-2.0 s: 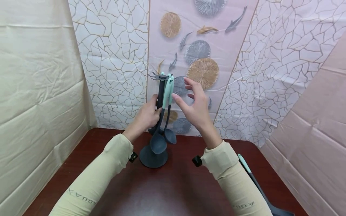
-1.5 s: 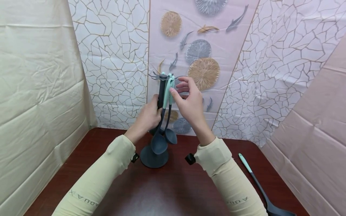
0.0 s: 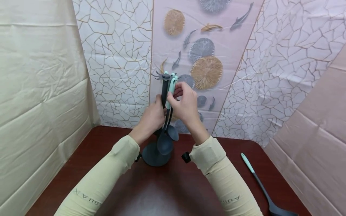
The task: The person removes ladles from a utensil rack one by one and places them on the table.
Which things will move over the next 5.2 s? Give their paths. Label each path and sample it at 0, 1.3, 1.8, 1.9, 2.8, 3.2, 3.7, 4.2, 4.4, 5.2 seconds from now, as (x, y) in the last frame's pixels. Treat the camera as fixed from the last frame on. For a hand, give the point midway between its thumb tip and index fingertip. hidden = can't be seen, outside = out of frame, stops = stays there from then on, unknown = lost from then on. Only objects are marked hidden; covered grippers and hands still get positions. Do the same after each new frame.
dark ladle with mint handle: (168, 115) (172, 117) (172, 118) (172, 119) (172, 118) (173, 118) (173, 119) (175, 118) (176, 118) (182, 120)
right hand: (175, 91) (177, 94) (177, 94) (177, 94) (178, 93) (179, 92) (179, 93) (180, 92) (181, 92) (187, 93)

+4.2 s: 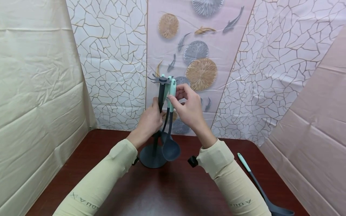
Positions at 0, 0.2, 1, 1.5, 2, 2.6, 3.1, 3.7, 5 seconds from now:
dark ladle with mint handle: (171, 119) (172, 119) (178, 121) (184, 122) (189, 124) (195, 126) (201, 127) (207, 129) (220, 143)
right hand: (174, 93) (175, 93) (182, 95) (188, 96) (193, 98) (199, 100) (205, 100) (213, 103) (222, 115)

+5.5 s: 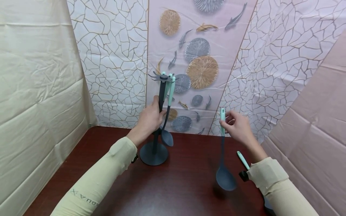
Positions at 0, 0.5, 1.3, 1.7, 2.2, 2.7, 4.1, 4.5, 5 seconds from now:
dark ladle with mint handle: (223, 148) (225, 153) (232, 162) (235, 166) (236, 170) (237, 173) (236, 179) (236, 181) (236, 182)
right hand: (224, 119) (226, 124) (230, 133) (230, 136) (231, 140) (230, 143) (228, 153) (229, 155) (229, 158)

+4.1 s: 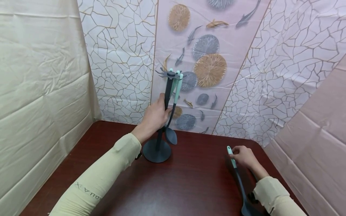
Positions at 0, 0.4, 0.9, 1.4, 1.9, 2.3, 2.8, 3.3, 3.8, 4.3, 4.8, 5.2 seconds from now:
right hand: (233, 154) (233, 156) (233, 159) (232, 160) (234, 164) stops

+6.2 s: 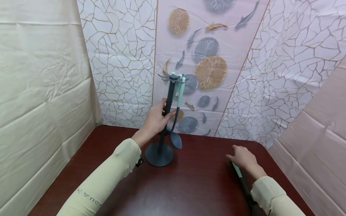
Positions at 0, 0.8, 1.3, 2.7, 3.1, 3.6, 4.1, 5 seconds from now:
left hand: (177, 109) (177, 94) (180, 90) (180, 89) (180, 89) (180, 89) (179, 87) (178, 86)
right hand: (232, 150) (216, 119) (205, 105) (184, 92) (184, 93) (184, 95) (184, 93) (185, 92)

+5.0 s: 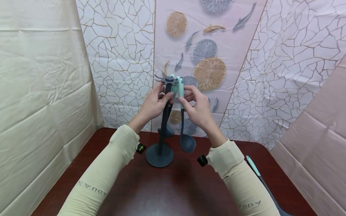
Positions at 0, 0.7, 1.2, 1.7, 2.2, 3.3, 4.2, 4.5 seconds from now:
dark ladle with mint handle: (183, 115) (185, 115) (186, 116) (186, 116) (189, 116) (193, 118) (199, 121) (201, 122)
right hand: (183, 93) (186, 93) (187, 93) (188, 92) (191, 92) (194, 94) (201, 97) (202, 98)

